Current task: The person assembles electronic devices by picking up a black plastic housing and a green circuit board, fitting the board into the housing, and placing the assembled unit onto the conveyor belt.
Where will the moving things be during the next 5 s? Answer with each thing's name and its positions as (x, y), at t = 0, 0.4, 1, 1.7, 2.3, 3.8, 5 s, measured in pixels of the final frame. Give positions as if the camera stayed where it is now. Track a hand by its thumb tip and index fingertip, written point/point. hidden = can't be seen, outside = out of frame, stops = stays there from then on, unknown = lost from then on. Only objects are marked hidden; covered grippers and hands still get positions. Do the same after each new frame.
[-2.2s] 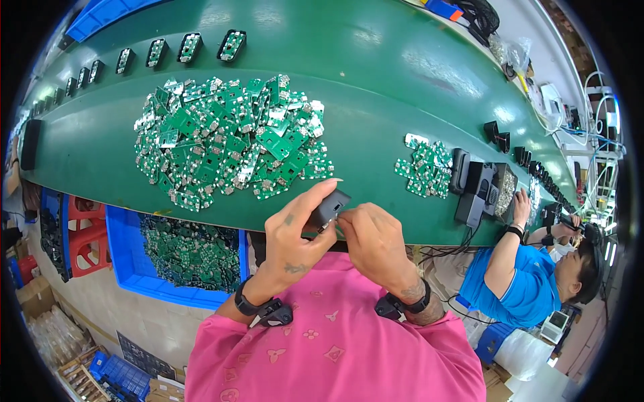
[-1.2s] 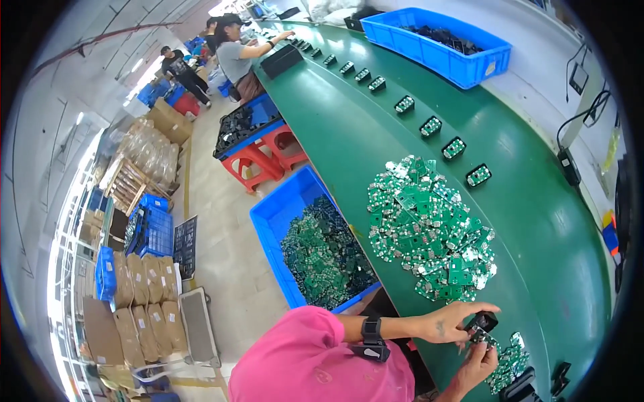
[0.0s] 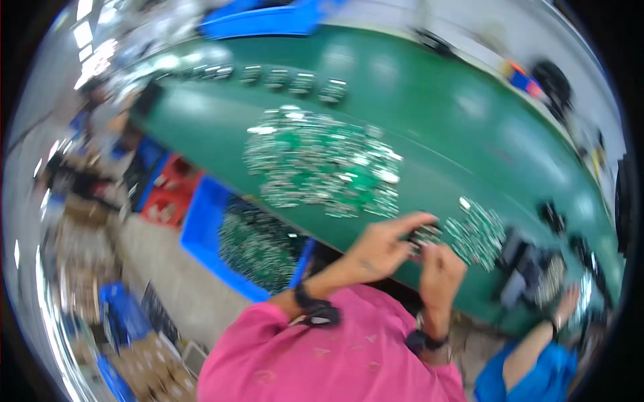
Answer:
black plastic housing: (425, 235) (437, 239) (429, 234) (422, 224) (417, 220) (413, 109) (413, 109)
green circuit board: (425, 239) (436, 241) (428, 235) (421, 226) (417, 222) (413, 108) (413, 108)
black plastic housing: (547, 212) (547, 212) (547, 212) (547, 212) (547, 212) (533, 201) (442, 232)
left hand: (410, 244)/(431, 220) (418, 238)/(426, 223) (414, 233)/(421, 220) (410, 228)/(417, 213) (410, 228)/(418, 212) (437, 248)/(441, 230) (440, 251)/(439, 211)
right hand: (431, 246)/(429, 260) (424, 248)/(438, 229) (420, 244)/(430, 220) (419, 236)/(427, 214) (418, 232)/(426, 214) (522, 215)/(536, 201) (471, 265)/(471, 257)

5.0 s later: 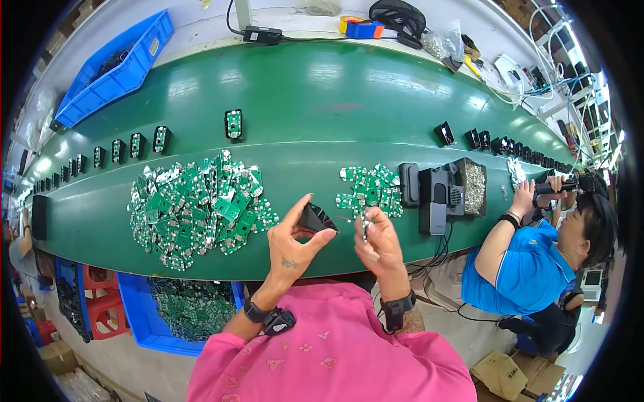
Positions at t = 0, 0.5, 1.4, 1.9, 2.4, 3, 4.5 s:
black plastic housing: (317, 219) (324, 227) (329, 219) (311, 200) (316, 201) (315, 208) (311, 215)
green circuit board: (364, 227) (336, 230) (326, 230) (318, 206) (318, 216) (321, 219) (313, 229)
left hand: (332, 232)/(310, 197) (333, 249)/(324, 203) (327, 238)/(328, 207) (315, 221)/(306, 190) (314, 226)/(319, 199) (315, 231)/(322, 205) (303, 227)/(308, 202)
right hand: (370, 224)/(368, 217) (343, 230)/(343, 223) (328, 230)/(320, 227) (330, 216)/(330, 213) (328, 230)/(331, 230) (325, 232)/(330, 232) (321, 226)/(327, 231)

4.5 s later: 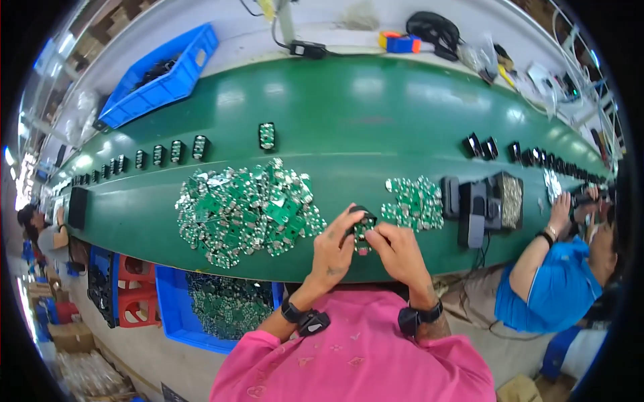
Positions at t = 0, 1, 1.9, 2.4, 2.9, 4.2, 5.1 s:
black plastic housing: (361, 223) (348, 223) (297, 137) (306, 135) stops
green circuit board: (362, 235) (347, 225) (297, 136) (306, 134) stops
black plastic housing: (472, 146) (472, 146) (472, 146) (472, 146) (424, 154) (361, 235) (366, 233)
green circuit board: hidden hidden hidden hidden hidden (394, 247) (380, 244)
left hand: (350, 236)/(358, 212) (348, 229)/(346, 218) (352, 238)/(348, 222) (345, 238)/(343, 230) (362, 245)/(349, 218) (370, 257)/(357, 223) (371, 252)/(359, 224)
right hand: (368, 235)/(373, 240) (360, 231)/(357, 214) (321, 133)/(322, 127) (412, 130)/(416, 112) (421, 168)/(433, 159) (400, 252)/(401, 250) (396, 246)/(383, 239)

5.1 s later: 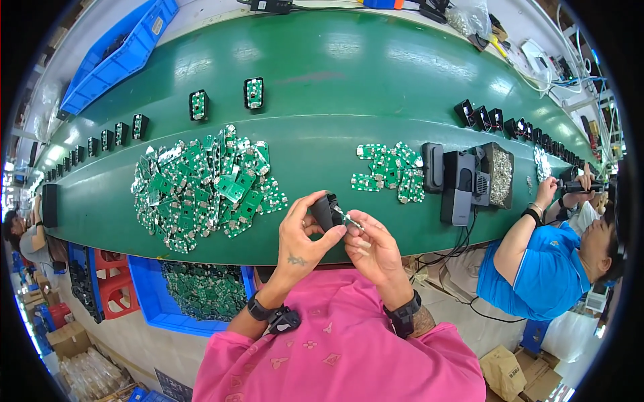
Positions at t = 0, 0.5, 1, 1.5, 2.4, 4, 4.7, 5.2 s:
black plastic housing: (326, 212) (327, 208) (326, 208) (332, 216) (331, 218) (308, 247) stops
green circuit board: (348, 218) (342, 224) (339, 236) (340, 227) (336, 226) (321, 249) stops
left hand: (338, 228)/(323, 194) (336, 234)/(323, 192) (324, 225)/(321, 192) (339, 237)/(332, 197) (336, 232)/(328, 196) (313, 259)/(313, 222) (320, 263)/(307, 220) (320, 262)/(308, 221)
right hand: (367, 220)/(352, 212) (357, 224)/(346, 217) (355, 231)/(344, 226) (357, 223)/(350, 213) (331, 234)/(331, 222) (333, 254)/(331, 253) (334, 256)/(330, 254) (335, 259)/(335, 259)

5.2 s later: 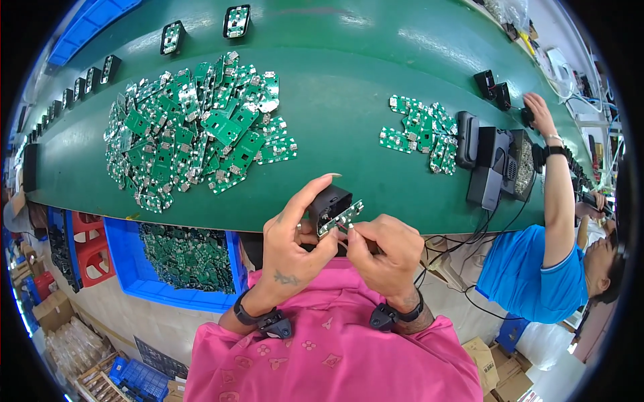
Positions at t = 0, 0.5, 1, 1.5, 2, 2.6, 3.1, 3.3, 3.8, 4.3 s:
black plastic housing: (329, 207) (332, 215) (307, 207) (306, 195) (319, 191) (299, 180) (294, 174) (289, 173) (326, 177) (314, 176)
green circuit board: (341, 218) (339, 223) (320, 215) (326, 210) (338, 221) (310, 200) (306, 192) (305, 192) (337, 194) (331, 189)
left hand: (333, 233)/(325, 177) (328, 235)/(335, 184) (312, 224)/(309, 178) (319, 229)/(308, 175) (327, 204)/(316, 166) (310, 192)/(297, 155) (311, 188)/(278, 152) (305, 188)/(270, 154) (336, 195)/(309, 158) (326, 189)/(295, 156)
right hand: (355, 231)/(356, 231) (350, 233)/(352, 234) (328, 231)/(338, 233) (342, 214)/(338, 214) (339, 211)/(345, 223) (325, 206)/(331, 214) (327, 202)/(330, 206) (325, 201)/(330, 205) (359, 205)/(363, 208) (359, 201)/(362, 207)

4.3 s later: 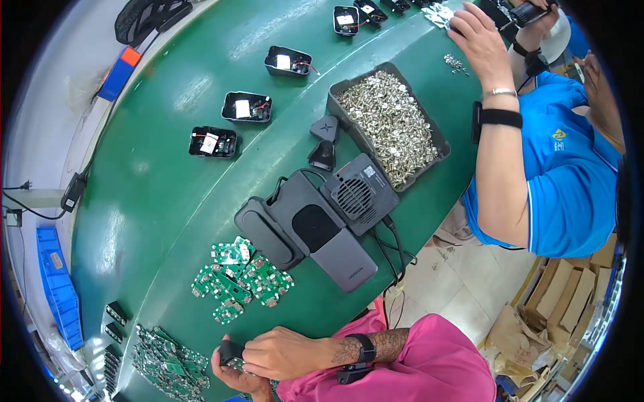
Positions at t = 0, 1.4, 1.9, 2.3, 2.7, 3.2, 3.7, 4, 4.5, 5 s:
black plastic housing: (230, 353) (237, 346) (229, 362) (228, 367) (226, 367) (221, 367) (224, 361) (239, 356) (234, 363) (237, 359)
green circuit board: (238, 364) (241, 355) (234, 366) (231, 369) (229, 367) (238, 365) (249, 371) (253, 373) (245, 370) (248, 370)
left hand: (242, 357)/(212, 351) (241, 356)/(214, 338) (227, 368)/(212, 352) (223, 369)/(214, 353) (225, 373)/(210, 359) (224, 374)/(207, 360) (235, 370)/(207, 358) (248, 362)/(221, 355) (242, 368)/(212, 361) (246, 367)/(216, 354)
right hand: (250, 368)/(261, 362) (237, 357)/(249, 353) (232, 363)/(246, 360) (231, 370)/(210, 350) (237, 370)/(225, 357) (244, 367)/(236, 358) (249, 373)/(252, 367) (245, 378)/(251, 373) (243, 369)/(252, 366) (246, 371)/(255, 370)

